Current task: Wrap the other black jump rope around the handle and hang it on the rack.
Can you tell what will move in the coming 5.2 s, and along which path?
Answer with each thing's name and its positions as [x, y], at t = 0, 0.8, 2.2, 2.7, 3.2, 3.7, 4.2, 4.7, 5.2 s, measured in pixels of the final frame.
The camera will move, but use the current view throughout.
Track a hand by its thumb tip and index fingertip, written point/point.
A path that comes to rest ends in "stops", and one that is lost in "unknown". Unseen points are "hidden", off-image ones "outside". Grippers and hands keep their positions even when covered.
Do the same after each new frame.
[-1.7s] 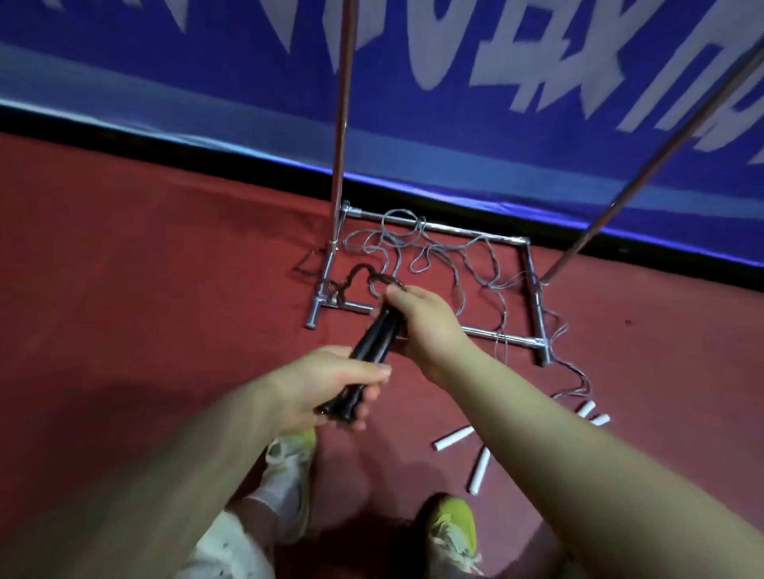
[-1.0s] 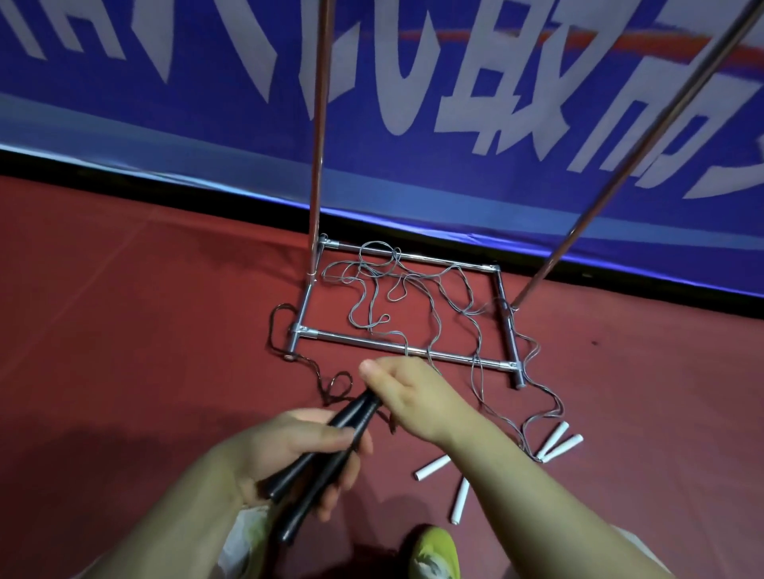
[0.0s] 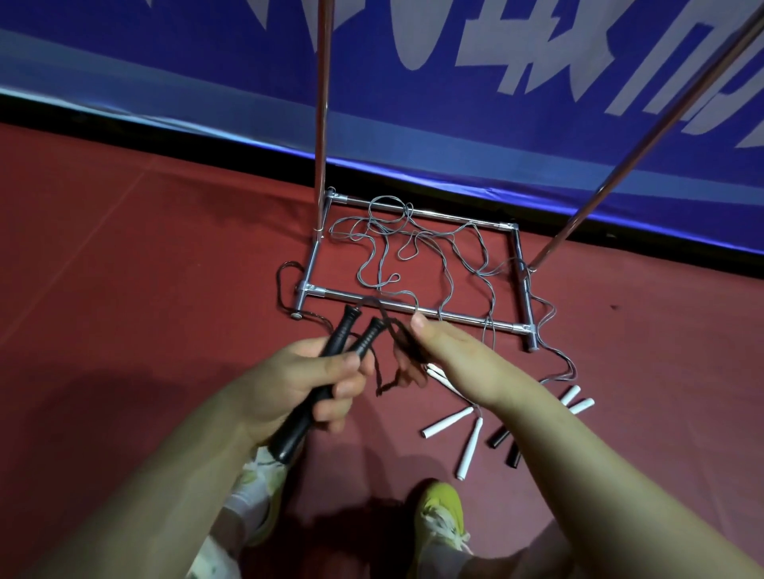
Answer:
black jump rope: [338, 364] [294, 318] [335, 353] [333, 358] [373, 402] [350, 369] [351, 374] [344, 360] [354, 351]
left hand: [366, 379]/[374, 378] [331, 333]/[347, 291] [384, 348]/[375, 330] [352, 330]/[348, 346] [405, 403]/[388, 409] [385, 360]/[378, 373] [387, 378]/[392, 372] [366, 375]/[373, 325] [371, 357]/[364, 385]
right hand: [402, 308]/[403, 375] [349, 337]/[376, 377] [363, 316]/[404, 354] [384, 363]/[389, 367] [392, 358]/[397, 352] [384, 315]/[372, 352] [380, 317]/[387, 352] [370, 322]/[381, 369] [379, 322]/[382, 367]

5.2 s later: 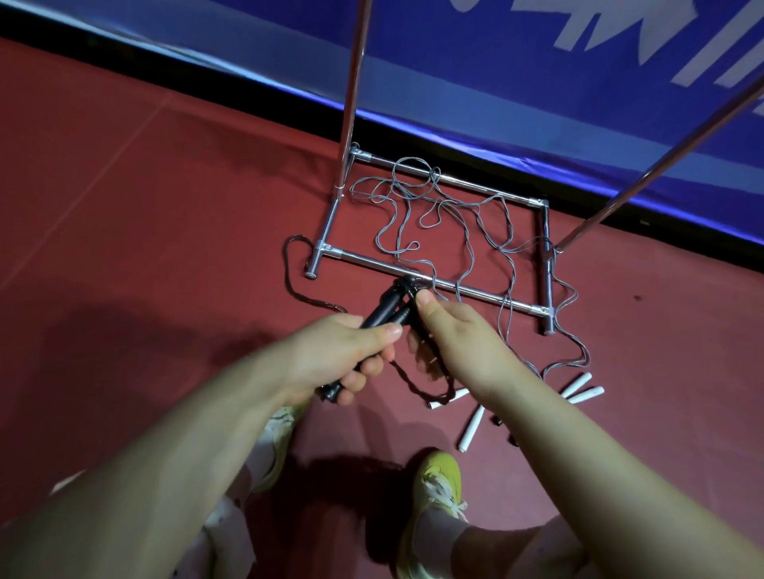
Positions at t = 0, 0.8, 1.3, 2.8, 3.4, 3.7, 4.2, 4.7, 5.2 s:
black jump rope: [384, 316] [399, 335] [405, 314] [445, 297] [426, 308] [441, 300] [420, 297] [422, 300] [428, 311]
left hand: [402, 325]/[392, 354] [420, 368]/[401, 361] [407, 339]/[408, 344] [443, 272]/[450, 322] [423, 312]/[403, 324] [440, 311]/[462, 360] [407, 286]/[414, 344] [399, 301]/[380, 329] [432, 332]/[418, 346]
right hand: [414, 289]/[412, 337] [423, 283]/[440, 317] [433, 268]/[396, 308] [470, 248]/[468, 295] [434, 277]/[440, 307] [451, 263]/[438, 284] [439, 264]/[418, 316] [443, 262]/[422, 320] [436, 276]/[447, 305]

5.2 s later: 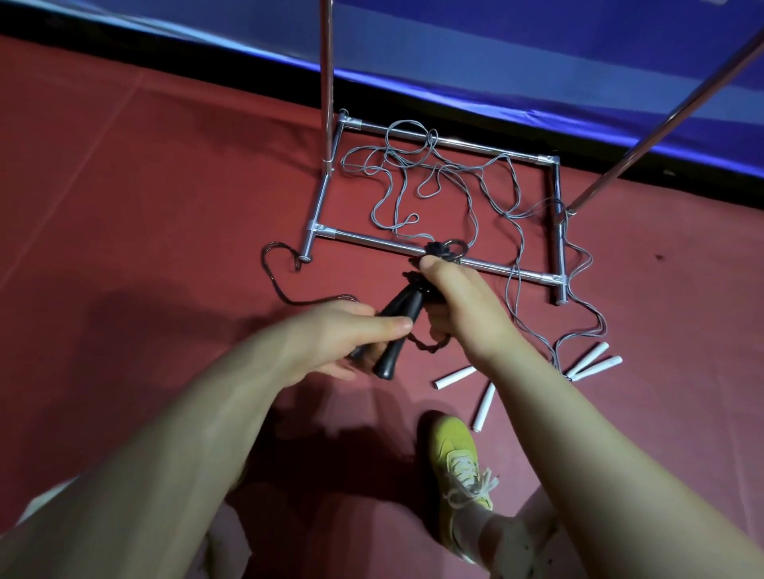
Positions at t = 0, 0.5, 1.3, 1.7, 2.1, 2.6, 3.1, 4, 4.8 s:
black jump rope: [409, 302] [411, 287] [399, 293] [401, 283] [406, 283] [420, 273] [407, 270] [426, 282] [402, 269]
left hand: [414, 325]/[403, 339] [395, 266]/[428, 329] [383, 279]/[392, 328] [390, 289]/[375, 303] [407, 303]/[384, 295] [389, 266]/[408, 332] [383, 273]/[398, 317] [412, 298]/[428, 336] [381, 268]/[386, 315]
right hand: [415, 262]/[430, 294] [441, 222]/[407, 292] [424, 258]/[422, 331] [422, 247]/[408, 320] [418, 267]/[415, 299] [449, 262]/[419, 275] [426, 259]/[416, 318] [430, 266]/[437, 295] [427, 255]/[419, 316]

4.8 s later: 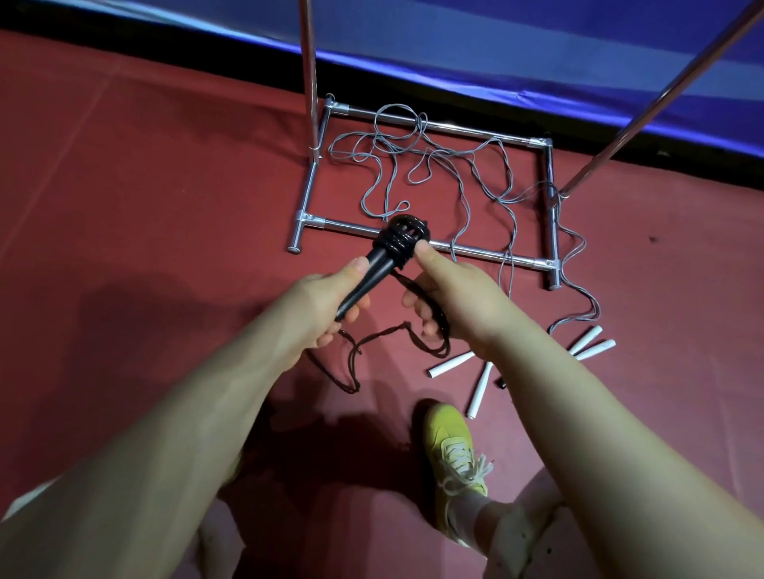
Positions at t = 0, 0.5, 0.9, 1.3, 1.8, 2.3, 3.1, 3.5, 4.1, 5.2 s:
black jump rope: [386, 257] [395, 276] [403, 270] [404, 257] [395, 260] [405, 265] [390, 274] [395, 276] [407, 257] [383, 251]
left hand: [364, 256]/[371, 304] [403, 304]/[367, 299] [400, 306]/[364, 302] [370, 245]/[387, 322] [374, 261]/[370, 313] [397, 274]/[399, 325] [368, 270]/[370, 326] [389, 293]/[359, 305] [372, 257]/[391, 322] [359, 258]/[350, 299]
right hand: [411, 241]/[404, 304] [401, 251]/[405, 299] [406, 247]/[402, 280] [407, 235]/[400, 268] [414, 244]/[417, 310] [409, 238]/[424, 285] [404, 255]/[407, 320] [399, 244]/[389, 301] [415, 232]/[404, 279] [412, 232]/[393, 313]

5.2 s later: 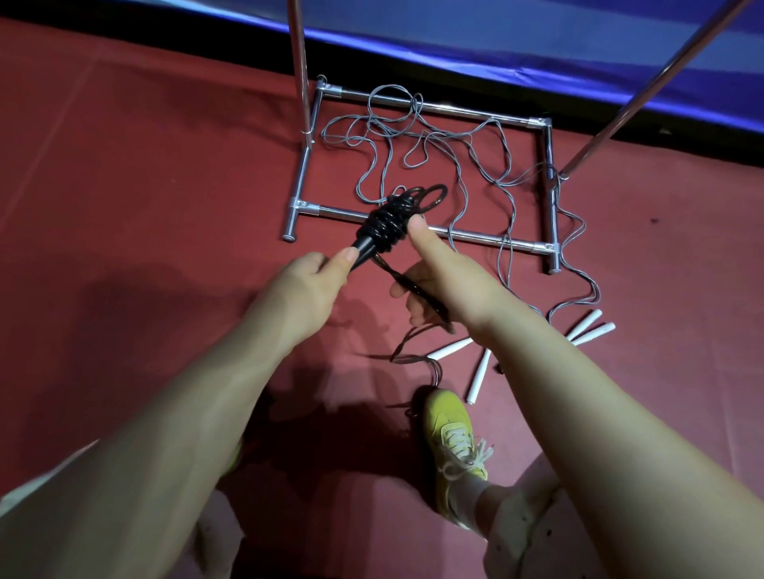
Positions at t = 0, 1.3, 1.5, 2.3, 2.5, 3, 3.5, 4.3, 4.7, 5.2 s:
black jump rope: [377, 234] [376, 242] [394, 254] [406, 243] [404, 239] [389, 248] [403, 244] [387, 251] [398, 243] [394, 232]
left hand: [352, 242]/[344, 285] [370, 272]/[320, 272] [372, 294]/[350, 273] [391, 253]/[409, 300] [391, 254]/[398, 286] [380, 275]/[356, 282] [362, 231]/[401, 308] [362, 260]/[361, 296] [401, 278]/[388, 289] [364, 221]/[402, 291]
right hand: [407, 213]/[389, 299] [393, 225]/[388, 283] [406, 216]/[402, 286] [402, 213]/[417, 273] [401, 208]/[401, 271] [394, 224]/[388, 295] [412, 223]/[404, 258] [394, 237]/[396, 294] [400, 213]/[412, 256] [405, 205]/[396, 273]

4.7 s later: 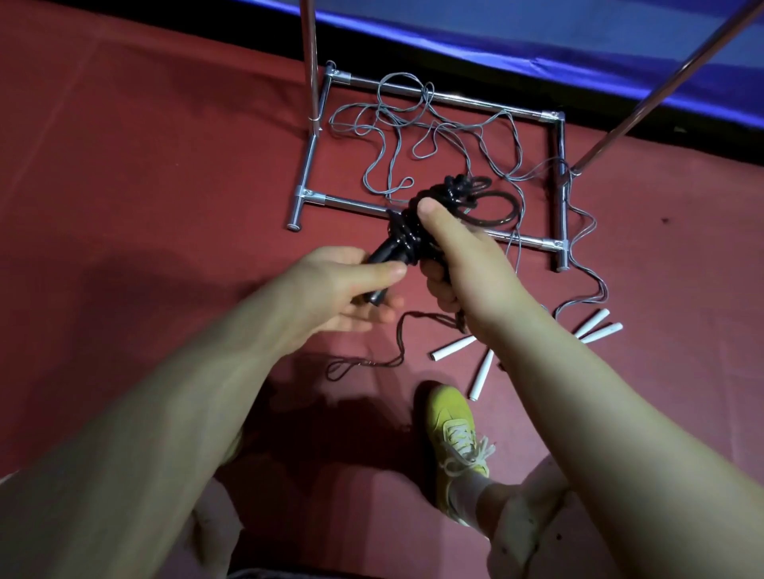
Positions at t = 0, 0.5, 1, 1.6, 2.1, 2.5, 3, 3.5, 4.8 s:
black jump rope: [412, 232] [409, 220] [391, 230] [414, 239] [413, 225] [390, 248] [410, 240] [388, 235] [355, 222]
left hand: [414, 269]/[399, 280] [377, 207]/[415, 282] [358, 219]/[366, 289] [406, 252]/[376, 269] [378, 217]/[393, 289] [355, 240]/[363, 302] [391, 246]/[384, 289] [379, 264]/[349, 264] [330, 219]/[355, 265]
right hand: [415, 200]/[426, 246] [422, 191]/[409, 264] [405, 215]/[410, 290] [408, 211]/[406, 272] [421, 205]/[394, 255] [402, 244]/[393, 315] [405, 218]/[396, 272] [391, 225]/[399, 289] [401, 223]/[397, 293]

